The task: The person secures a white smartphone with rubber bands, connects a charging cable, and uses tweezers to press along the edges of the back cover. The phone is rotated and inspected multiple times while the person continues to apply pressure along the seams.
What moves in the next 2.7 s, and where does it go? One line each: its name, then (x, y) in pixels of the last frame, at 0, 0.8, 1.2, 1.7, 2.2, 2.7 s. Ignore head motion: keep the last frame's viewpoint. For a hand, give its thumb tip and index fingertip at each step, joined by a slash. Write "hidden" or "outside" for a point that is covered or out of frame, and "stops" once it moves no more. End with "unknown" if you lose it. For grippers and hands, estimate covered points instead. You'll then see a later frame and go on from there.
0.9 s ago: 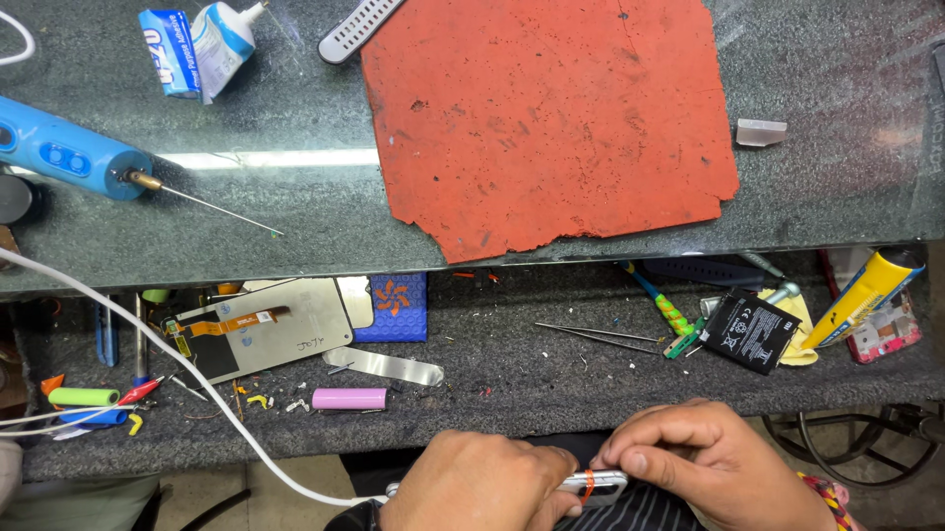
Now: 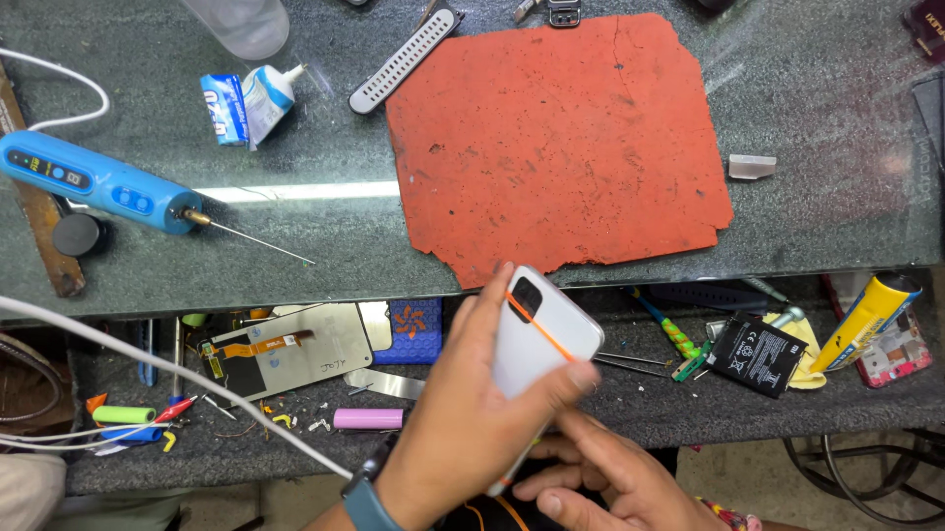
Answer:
white smartphone with rubber bands: (520, 369) (489, 376) (469, 376) (471, 290) (598, 196) (564, 184)
white charging cable: (177, 369) (190, 363) (177, 328) (194, 238) (198, 318) (246, 340)
left hand: (581, 378)/(506, 272) (475, 333)/(527, 286) (381, 263)/(505, 283) (379, 182)/(495, 197) (703, 231)/(597, 138) (654, 236)/(633, 122)
right hand: (547, 503)/(522, 413) (607, 433)/(588, 412) (591, 425)/(572, 409) (589, 419)/(570, 403) (591, 394)/(588, 369) (589, 397)/(583, 371)

